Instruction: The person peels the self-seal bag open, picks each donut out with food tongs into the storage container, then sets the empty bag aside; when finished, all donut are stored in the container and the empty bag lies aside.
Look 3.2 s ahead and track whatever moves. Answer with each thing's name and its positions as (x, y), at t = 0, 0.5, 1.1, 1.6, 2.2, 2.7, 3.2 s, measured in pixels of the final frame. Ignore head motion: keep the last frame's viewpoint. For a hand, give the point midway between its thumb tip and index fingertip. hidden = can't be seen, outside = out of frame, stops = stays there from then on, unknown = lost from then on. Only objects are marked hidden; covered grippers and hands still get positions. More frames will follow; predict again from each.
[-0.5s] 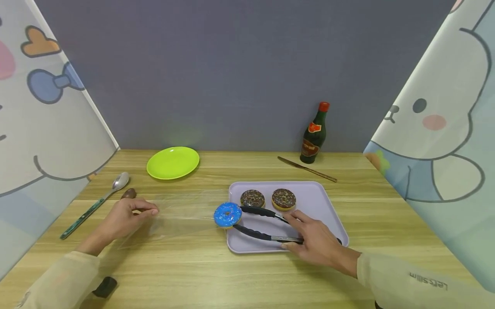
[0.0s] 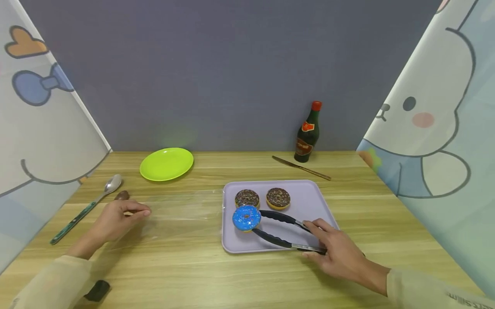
blue frosted donut: (247, 218) (275, 213) (304, 203) (306, 200) stops
black-tipped metal food tongs: (292, 233) (320, 236) (347, 231) (347, 225) (348, 224) (356, 206) (355, 200)
right hand: (303, 243) (334, 249) (361, 245) (360, 237) (362, 236) (369, 219) (367, 215)

